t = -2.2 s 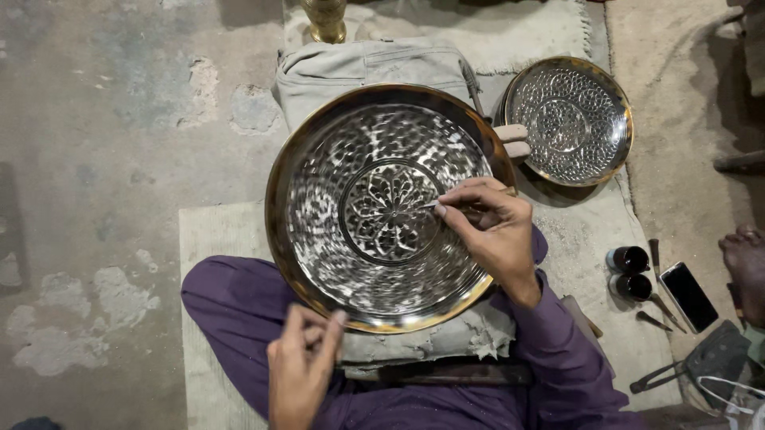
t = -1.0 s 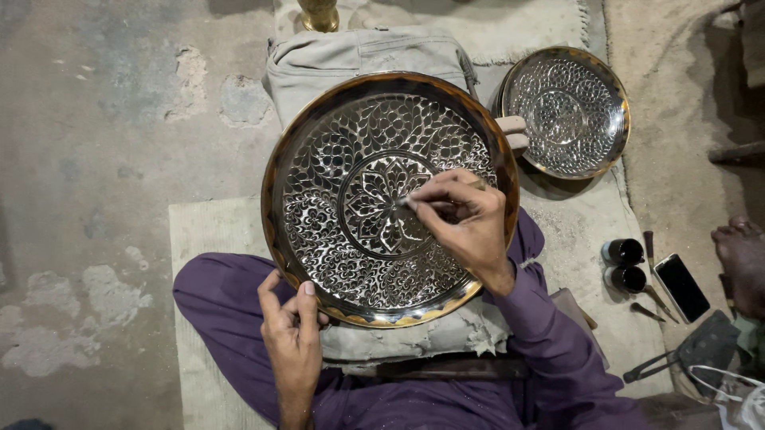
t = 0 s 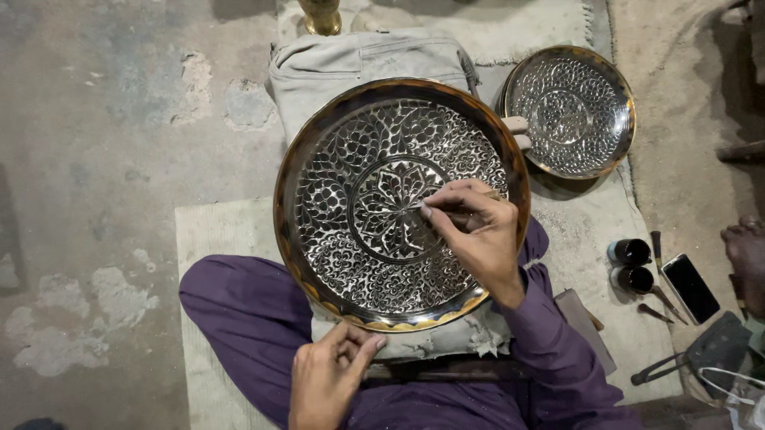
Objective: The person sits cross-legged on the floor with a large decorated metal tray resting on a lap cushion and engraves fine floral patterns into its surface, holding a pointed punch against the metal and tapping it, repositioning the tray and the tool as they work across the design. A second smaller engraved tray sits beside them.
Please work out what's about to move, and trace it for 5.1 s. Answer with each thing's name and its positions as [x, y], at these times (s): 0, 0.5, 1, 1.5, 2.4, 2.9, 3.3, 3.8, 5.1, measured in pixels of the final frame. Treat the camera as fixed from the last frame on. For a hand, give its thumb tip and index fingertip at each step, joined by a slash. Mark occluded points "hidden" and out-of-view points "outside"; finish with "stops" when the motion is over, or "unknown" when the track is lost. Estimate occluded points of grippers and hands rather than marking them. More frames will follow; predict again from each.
wooden-handled engraving tool: [435, 207] [435, 200] [435, 201] [434, 204] [416, 263] [411, 299] [410, 299] [421, 235] [412, 284]
left hand: [380, 339]/[366, 340] [381, 336]/[365, 339] [380, 335]/[365, 338] [380, 335]/[366, 340] [381, 337]/[367, 338] [370, 344]/[372, 345] [390, 347]/[386, 356] [370, 295]/[362, 261] [408, 295]/[403, 275]
right hand: [428, 210]/[426, 200] [429, 203]/[427, 192] [428, 204]/[426, 193] [427, 207]/[425, 197] [432, 279]/[419, 232] [441, 302]/[428, 280] [442, 302]/[426, 283] [438, 270]/[434, 249] [415, 284]/[409, 268]

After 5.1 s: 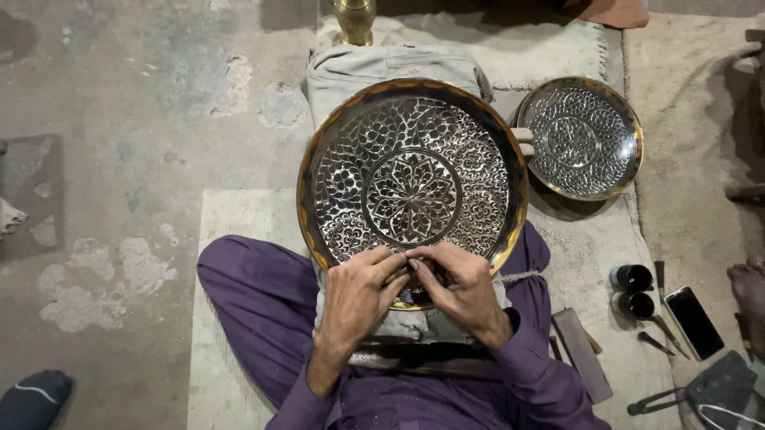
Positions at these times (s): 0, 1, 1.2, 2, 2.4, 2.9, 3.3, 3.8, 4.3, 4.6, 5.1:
wooden-handled engraving tool: [412, 265] [415, 266] [414, 266] [368, 238] [363, 236] [385, 216] [405, 208] [418, 156] [505, 134] [464, 122] [533, 126]
left hand: [408, 276]/[406, 257] [414, 282]/[410, 264] [413, 282]/[409, 264] [371, 250]/[373, 239] [368, 250]/[373, 235] [383, 235]/[382, 220] [404, 225]/[402, 193] [414, 183]/[404, 158] [396, 157]/[385, 158] [390, 157]/[377, 159] [399, 163]/[386, 168]
right hand: [415, 264]/[411, 249] [422, 257]/[417, 244] [422, 257]/[420, 243] [436, 255]/[440, 234] [423, 267]/[425, 250] outside/[499, 415] outside [411, 155]/[403, 134] [502, 132]/[489, 122] [471, 141]/[461, 122] [511, 135]/[515, 113]

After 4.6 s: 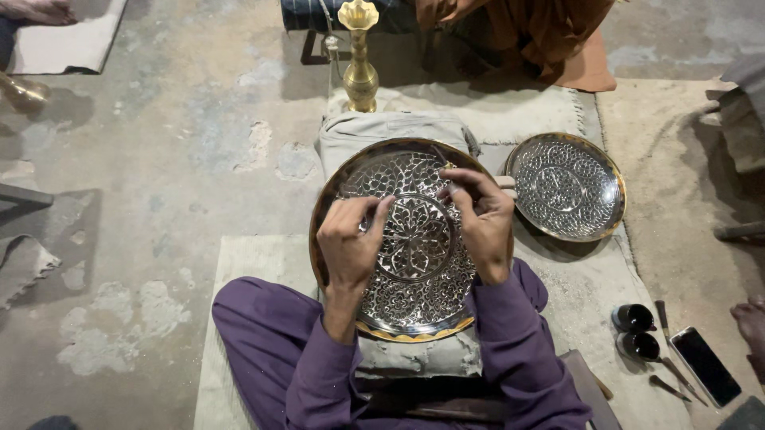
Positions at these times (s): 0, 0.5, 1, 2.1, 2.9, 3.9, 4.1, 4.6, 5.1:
wooden-handled engraving tool: [452, 171] [509, 173] [474, 209] [451, 208] [449, 216] [452, 287] [402, 317] [332, 303] [338, 292]
left hand: [390, 200]/[379, 202] [398, 205]/[387, 210] [401, 207]/[392, 212] [402, 206]/[393, 210] [378, 200]/[374, 187] [391, 315]/[381, 294] [410, 324]/[411, 296] [322, 298]/[325, 283] [350, 302]/[337, 280]
right hand: [458, 186]/[449, 170] [492, 181]/[493, 163] [461, 206]/[464, 197] [446, 214]/[447, 204] [447, 220]/[441, 209] [447, 285]/[457, 245] [408, 331]/[414, 271] [451, 315]/[453, 279] [485, 293]/[489, 283]

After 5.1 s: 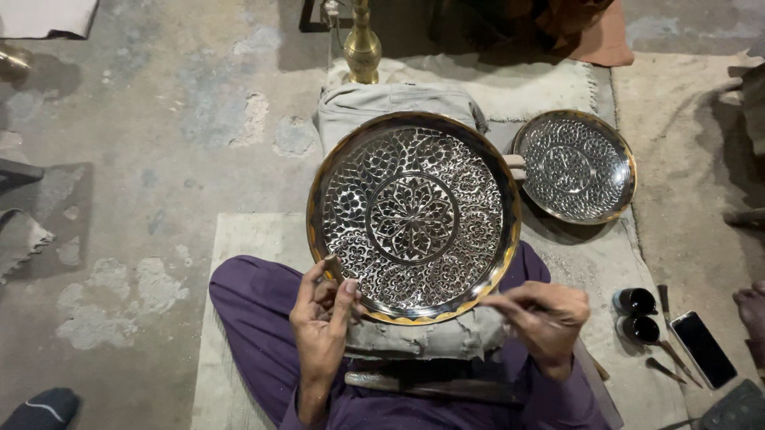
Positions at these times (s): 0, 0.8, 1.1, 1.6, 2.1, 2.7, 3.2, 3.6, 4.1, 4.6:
large engraved metal tray: [414, 217] [404, 215] [400, 217] [398, 215] [395, 212] [394, 210] [395, 210] [396, 210] stops
wooden-handled engraving tool: [336, 274] [288, 287] [314, 316] [307, 316] [300, 311] [300, 314] [298, 307] [296, 295] [286, 280] [296, 290]
left hand: [349, 285]/[335, 261] [300, 268]/[303, 266] [337, 306]/[338, 316] [332, 308]/[334, 308] [324, 298]/[329, 293] [324, 297]/[326, 300] [322, 290]/[325, 292] [320, 279]/[321, 285] [305, 262]/[311, 268] [315, 273]/[321, 282]
right hand: [488, 278]/[492, 267] [497, 258]/[498, 267] [511, 228]/[508, 225] [511, 237]/[505, 234] [507, 235]/[501, 234] [495, 245]/[496, 250] [494, 263]/[492, 265] [494, 253]/[491, 258] [481, 279]/[483, 287] [493, 270]/[489, 274]

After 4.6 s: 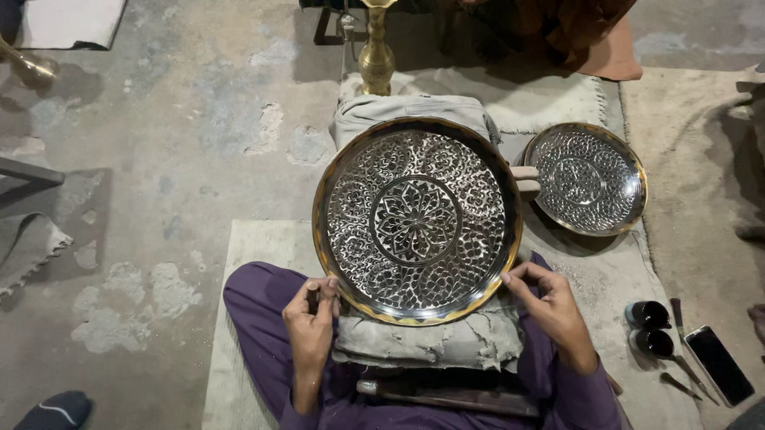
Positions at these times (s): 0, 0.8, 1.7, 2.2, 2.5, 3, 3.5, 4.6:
wooden-handled engraving tool: [313, 296] [322, 308] hidden hidden hidden hidden hidden [439, 301]
left hand: [332, 280]/[338, 289] [338, 295]/[345, 298] outside/[452, 424] [414, 427]/[420, 398] outside/[439, 422] outside/[459, 411] [441, 382]/[436, 360] [410, 313]/[389, 337]
right hand: [508, 279]/[504, 284] [499, 295]/[498, 300] [448, 401]/[471, 388] [475, 358]/[468, 337] [442, 383]/[453, 372] [446, 383]/[444, 360] [439, 384]/[440, 358] [436, 308]/[429, 291]

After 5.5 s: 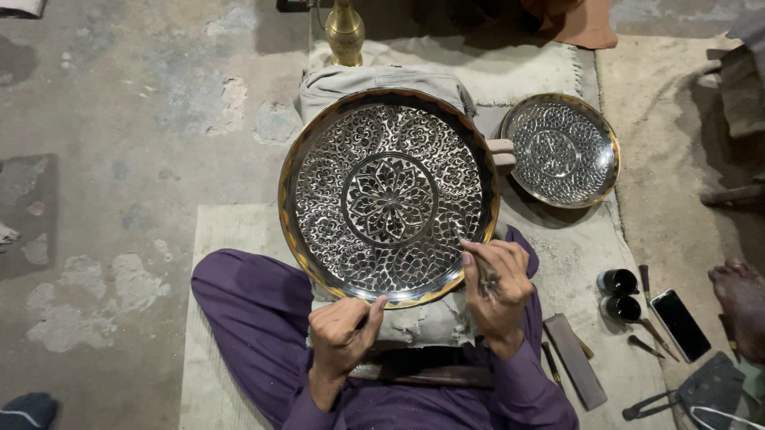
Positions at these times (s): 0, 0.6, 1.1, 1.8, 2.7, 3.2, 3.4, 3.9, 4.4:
wooden-handled engraving tool: [484, 271] [428, 291] [384, 290] [440, 264] [406, 257] [427, 257] [440, 247] [443, 237] [435, 230]
left hand: [384, 298]/[364, 322] [383, 298]/[363, 322] [380, 298]/[363, 321] [385, 304]/[366, 321] [382, 299]/[363, 319] [385, 295]/[363, 319] [394, 291]/[385, 290] [404, 280]/[401, 270] [404, 282]/[400, 272]
right hand: [467, 256]/[468, 244] [416, 294]/[406, 281] [386, 309]/[370, 284] [445, 263]/[438, 255] [395, 262]/[389, 244] [413, 251]/[409, 236] [426, 244]/[423, 232] [430, 233]/[431, 217] [424, 227]/[424, 203]

